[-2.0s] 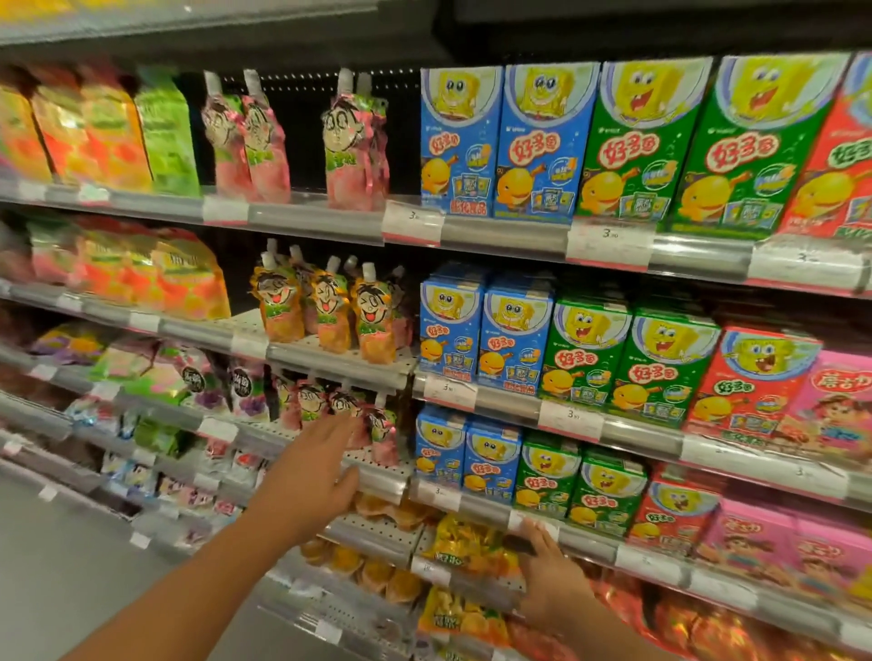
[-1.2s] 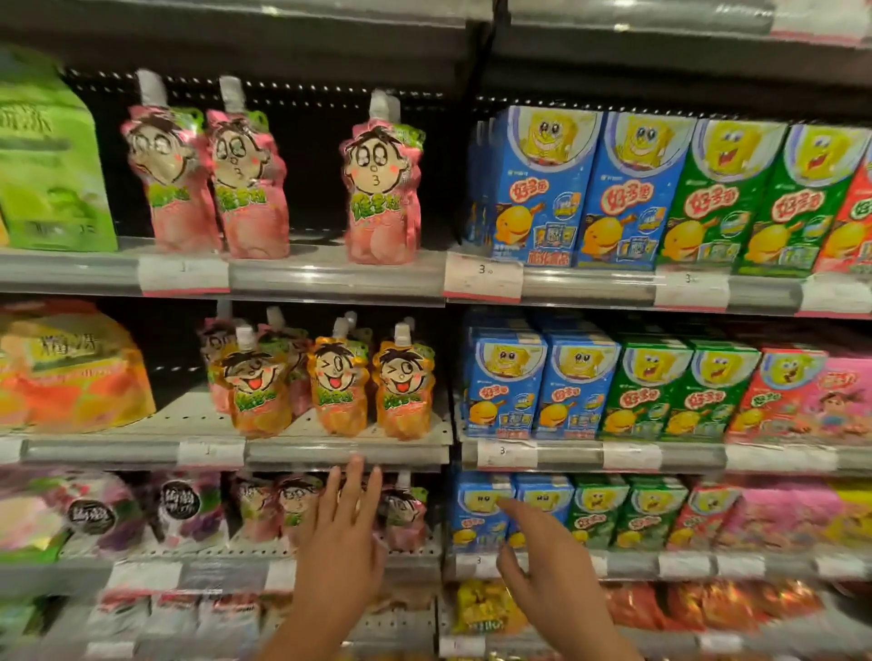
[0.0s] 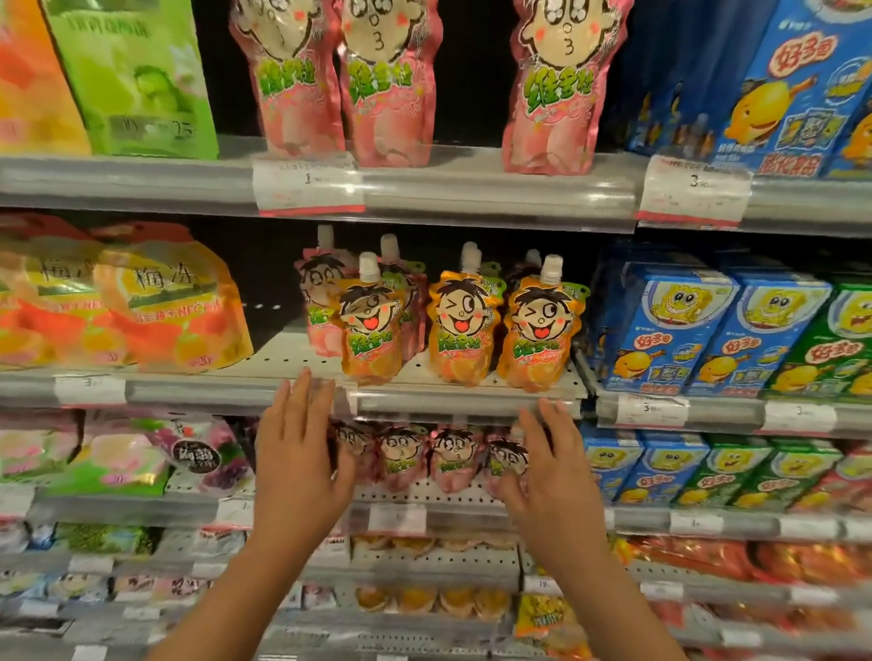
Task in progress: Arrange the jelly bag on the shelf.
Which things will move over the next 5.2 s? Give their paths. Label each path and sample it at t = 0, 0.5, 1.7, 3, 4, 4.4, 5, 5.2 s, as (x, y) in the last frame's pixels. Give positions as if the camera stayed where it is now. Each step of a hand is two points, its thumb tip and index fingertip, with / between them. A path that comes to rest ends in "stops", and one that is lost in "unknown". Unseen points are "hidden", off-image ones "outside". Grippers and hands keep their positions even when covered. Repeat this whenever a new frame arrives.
orange jelly pouch, winking face: (540, 333) (540, 333) (540, 333) (539, 335) (428, 485) (426, 476) (367, 481) (364, 486)
pink peach jelly pouch: (507, 462) (507, 462) (464, 514) (404, 485) (448, 540) (446, 528) (509, 478) (507, 473)
left hand: (344, 445)/(326, 388) (337, 469)/(329, 390) (391, 475)/(399, 439) (427, 491)/(415, 462) (471, 559)/(464, 542) (466, 544)/(454, 521) (381, 490)/(394, 475) (382, 489)/(390, 481)
right hand: (505, 471)/(527, 416) (499, 478)/(509, 459) (478, 491)/(484, 494) (549, 331)/(560, 324) (512, 462)/(494, 464) (473, 508)/(476, 506) (542, 469)/(536, 466) (535, 465)/(530, 460)

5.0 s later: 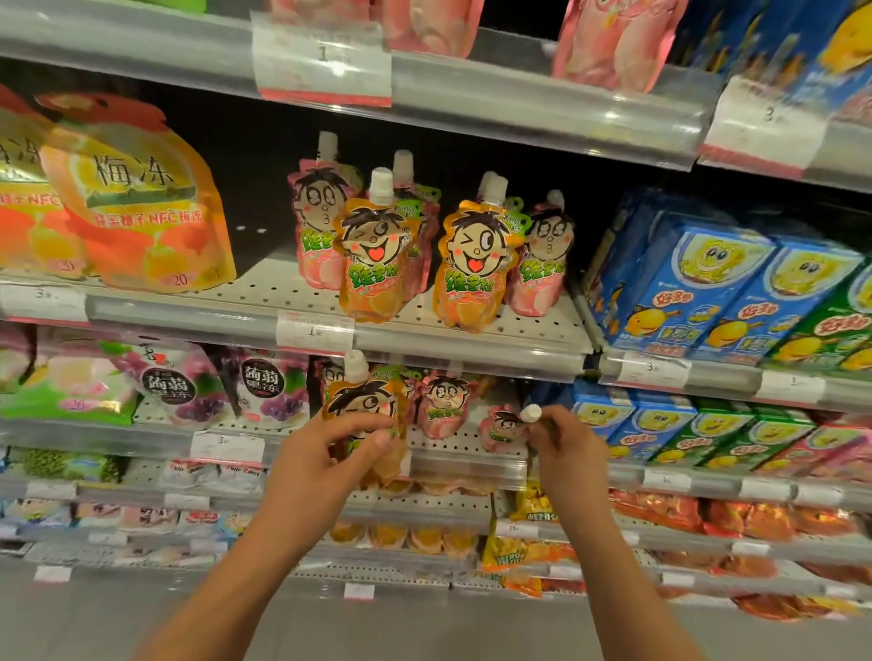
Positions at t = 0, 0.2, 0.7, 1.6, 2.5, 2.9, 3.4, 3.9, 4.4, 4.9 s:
orange jelly pouch, winking face: (476, 263) (476, 263) (476, 263) (476, 263) (476, 263) (476, 263) (476, 263) (471, 263) (472, 290) (554, 390)
orange jelly pouch, winking face: (364, 423) (361, 427) (358, 393) (514, 427) (559, 275) (552, 277) (564, 271) stops
left hand: (382, 432)/(394, 418) (382, 432)/(390, 423) (377, 400)/(386, 382) (523, 435)/(513, 468) (408, 428)/(407, 357) (406, 428)/(406, 356) (408, 432)/(407, 356) (408, 429)/(406, 356) (406, 428)/(406, 354) (416, 421)/(411, 352)
right hand: (537, 423)/(531, 419) (528, 418)/(524, 414) (521, 415)/(532, 385) (544, 393)/(539, 394) (610, 229)/(599, 240) (581, 226)/(587, 220) (513, 242)/(508, 228) (490, 260)/(493, 221) (504, 291)/(500, 265) (599, 383)/(603, 364)

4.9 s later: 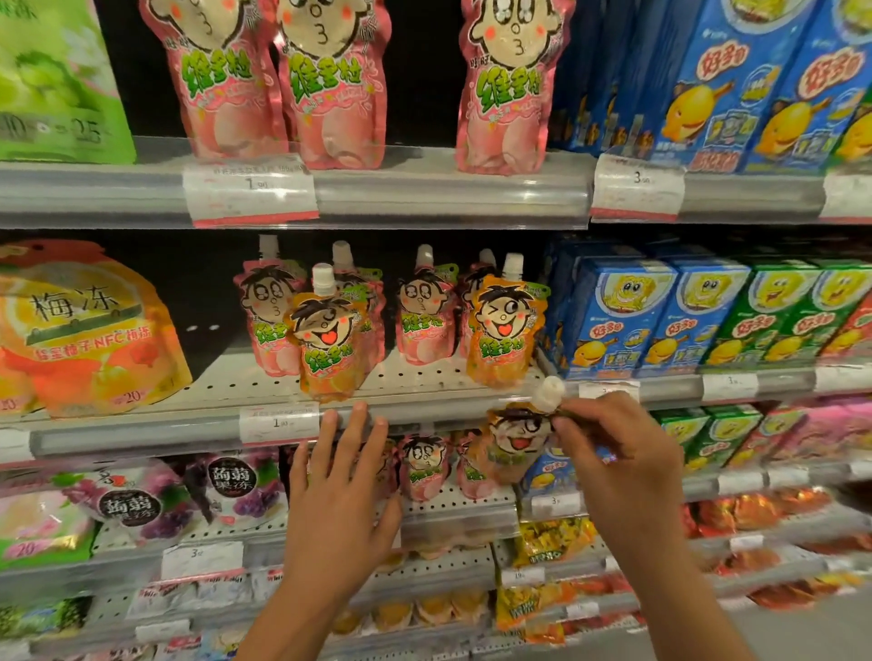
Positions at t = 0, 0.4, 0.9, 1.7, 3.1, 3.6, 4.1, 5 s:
orange jelly pouch, winking face: (518, 438) (575, 500) (590, 545) (465, 514) (429, 470) stops
pink peach jelly pouch: (424, 466) (424, 466) (434, 456) (397, 544) (334, 525) (337, 530) (372, 529) (426, 333)
left hand: (394, 493)/(379, 423) (452, 483)/(417, 430) (445, 439)/(429, 453) (402, 517)/(385, 508) (345, 494)/(324, 484) (350, 494)/(330, 486) (386, 487)/(364, 487) (359, 476)/(333, 427)
right hand: (556, 424)/(554, 406) (616, 488)/(611, 478) (633, 526)/(619, 520) (490, 497)/(482, 490) (458, 441)/(453, 438) (445, 467)/(445, 429) (403, 504)/(401, 482) (457, 307)/(454, 302)

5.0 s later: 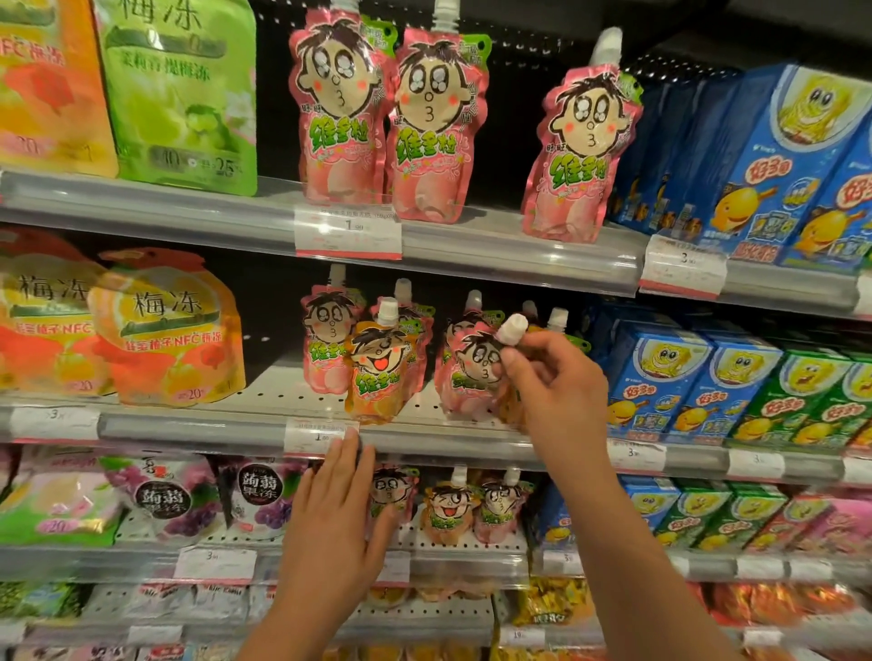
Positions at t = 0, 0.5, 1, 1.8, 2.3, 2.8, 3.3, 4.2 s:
orange jelly pouch, laughing face: (380, 369) (380, 369) (380, 369) (443, 434) (486, 562) (497, 575) (470, 563) (385, 513)
pink peach jelly pouch: (391, 493) (391, 493) (391, 493) (391, 493) (391, 493) (404, 507) (385, 559) (314, 513)
left hand: (392, 499)/(369, 449) (380, 509)/(365, 450) (380, 513)/(374, 455) (368, 515)/(372, 466) (388, 495)/(381, 464) (402, 496)/(395, 487) (366, 522)/(370, 530) (293, 500)/(291, 501)
right hand: (509, 352)/(508, 348) (482, 348)/(492, 320) (439, 357)/(436, 317) (483, 397)/(482, 392) (505, 526)/(503, 527) (510, 537)/(509, 540) (487, 530)/(482, 533) (401, 500)/(397, 505)

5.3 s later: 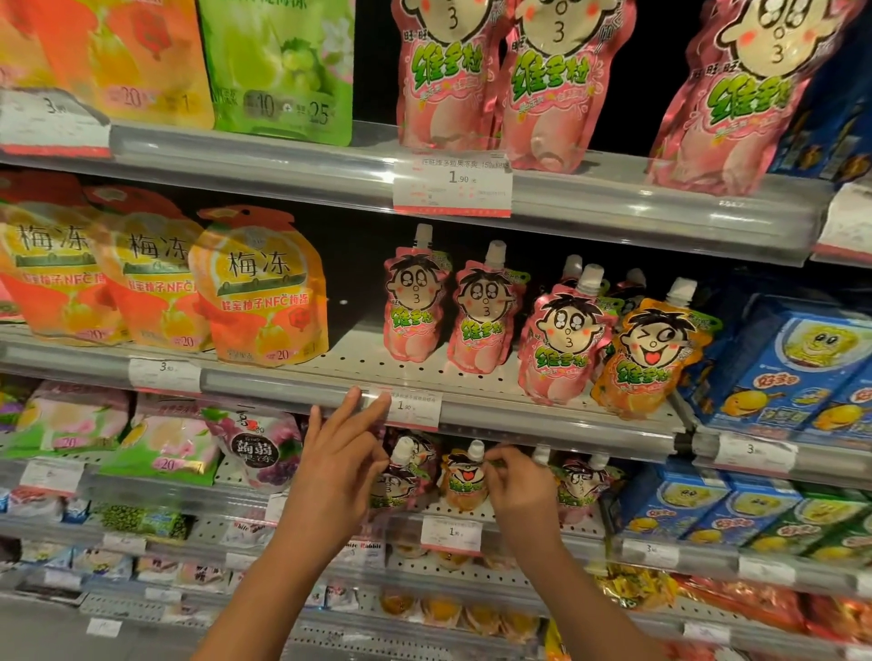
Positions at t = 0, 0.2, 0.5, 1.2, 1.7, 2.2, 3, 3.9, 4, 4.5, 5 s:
pink peach jelly pouch: (395, 481) (397, 481) (395, 482) (460, 505) (502, 369) (489, 342) stops
pink peach jelly pouch: (420, 454) (420, 454) (420, 454) (420, 454) (420, 454) (420, 454) (420, 454) (422, 464) (422, 463) (421, 504) (391, 443)
left hand: (380, 466)/(380, 470) (379, 466)/(380, 471) (381, 467)/(381, 472) (454, 463)/(451, 468) (405, 469)/(387, 408) (397, 476)/(387, 411) (395, 478)/(389, 409) (424, 443)/(406, 451) (423, 440)/(405, 448) (416, 460)/(407, 467) (383, 384)/(380, 382)
right hand: (487, 465)/(483, 459) (484, 470)/(485, 451) (500, 479)/(497, 448) (472, 478)/(477, 469) (533, 349)/(536, 338) (515, 308)/(516, 301) (515, 454)/(507, 417) (511, 486)/(497, 431) (510, 484)/(497, 434) (511, 481)/(497, 439) (497, 489)/(499, 429)

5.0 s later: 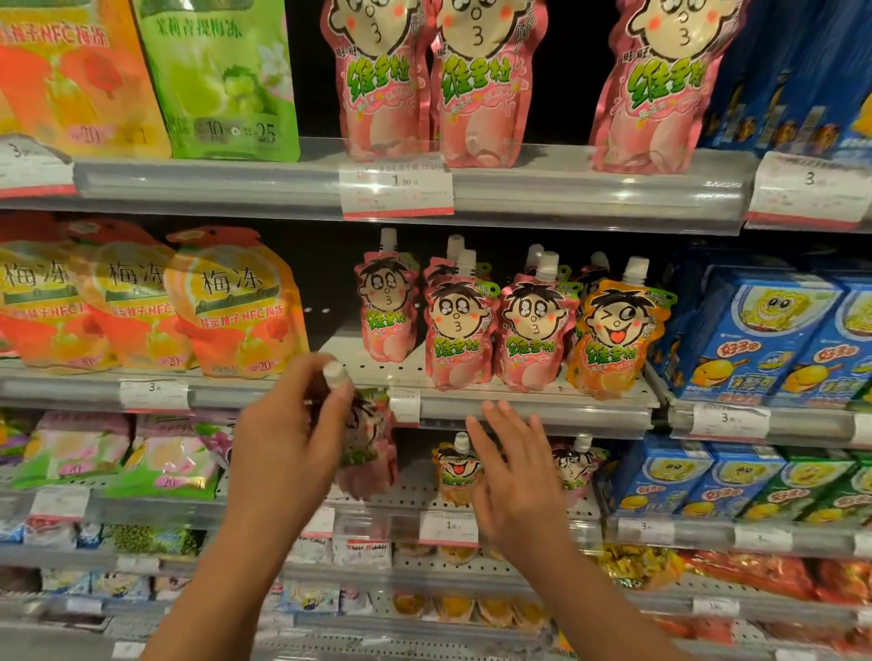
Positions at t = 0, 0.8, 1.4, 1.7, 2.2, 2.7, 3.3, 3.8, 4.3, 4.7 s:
orange jelly pouch, winking face: (614, 337) (614, 337) (614, 337) (614, 337) (614, 337) (614, 337) (614, 337) (616, 344) (706, 489) (747, 583)
pink peach jelly pouch: (362, 439) (382, 321) (392, 326) stops
left hand: (350, 383)/(346, 382) (367, 260)/(368, 249) (385, 266)/(382, 258) (396, 270)/(387, 253) (382, 302)/(353, 255) (363, 360)/(358, 336) (433, 467)/(432, 403) (434, 469)/(431, 404) (554, 494)/(554, 453) (617, 470)/(589, 434)
right hand: (482, 477)/(478, 420) (475, 490)/(477, 419) (477, 484)/(475, 420) (479, 484)/(474, 420) (479, 485)/(473, 421) (478, 485)/(474, 419) (615, 366)/(636, 310) (641, 317)/(648, 301) (731, 461)/(749, 453) (768, 558)/(767, 546)

